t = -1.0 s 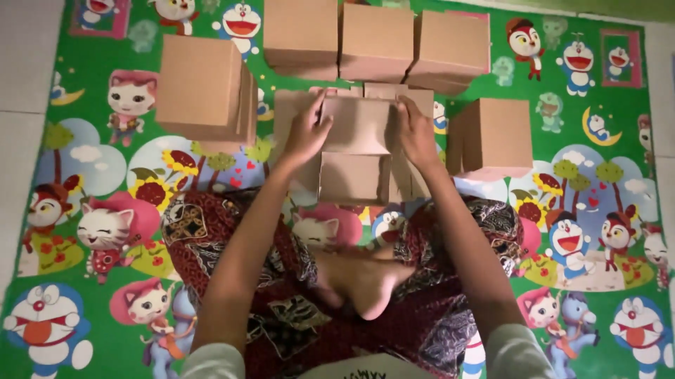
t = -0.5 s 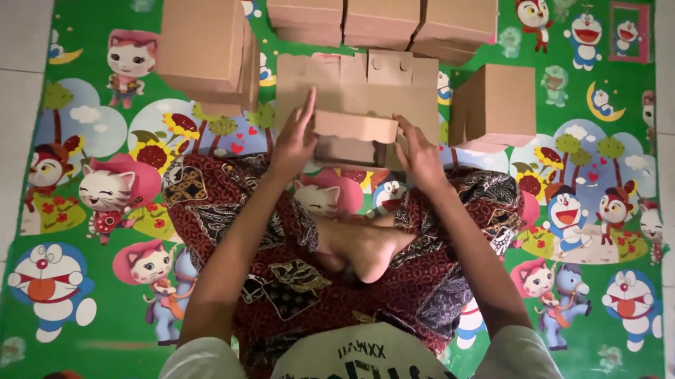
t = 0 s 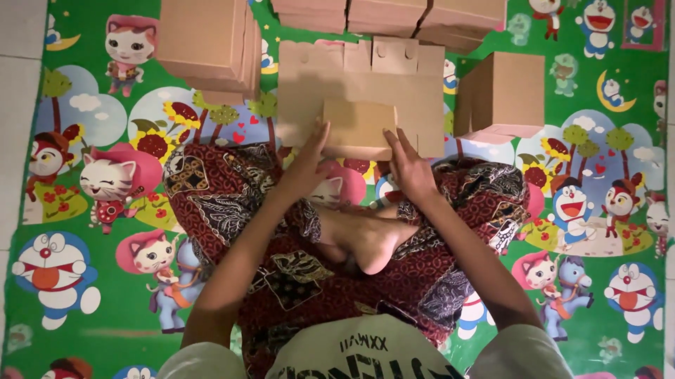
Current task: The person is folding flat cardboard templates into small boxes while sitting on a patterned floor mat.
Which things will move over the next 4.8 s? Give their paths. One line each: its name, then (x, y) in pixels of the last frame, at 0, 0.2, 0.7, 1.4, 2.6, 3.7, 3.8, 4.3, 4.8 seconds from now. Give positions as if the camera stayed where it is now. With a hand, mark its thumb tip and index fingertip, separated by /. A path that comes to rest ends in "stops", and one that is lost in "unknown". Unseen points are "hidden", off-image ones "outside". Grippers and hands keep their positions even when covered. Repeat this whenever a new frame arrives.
small folded cardboard box: (360, 131) (358, 130) (358, 132) (357, 138) (353, 140) outside outside outside outside
left hand: (329, 166)/(329, 120) (332, 161)/(318, 127) (322, 156)/(325, 120) (319, 156)/(324, 138) (326, 163)/(323, 154) outside outside outside outside
right hand: (394, 156)/(388, 133) (392, 163)/(386, 130) (397, 160)/(390, 130) (391, 172)/(376, 144) (371, 170)/(370, 145) (366, 157)/(387, 111) (364, 159)/(386, 112) (358, 162)/(384, 118) (358, 162)/(385, 118)

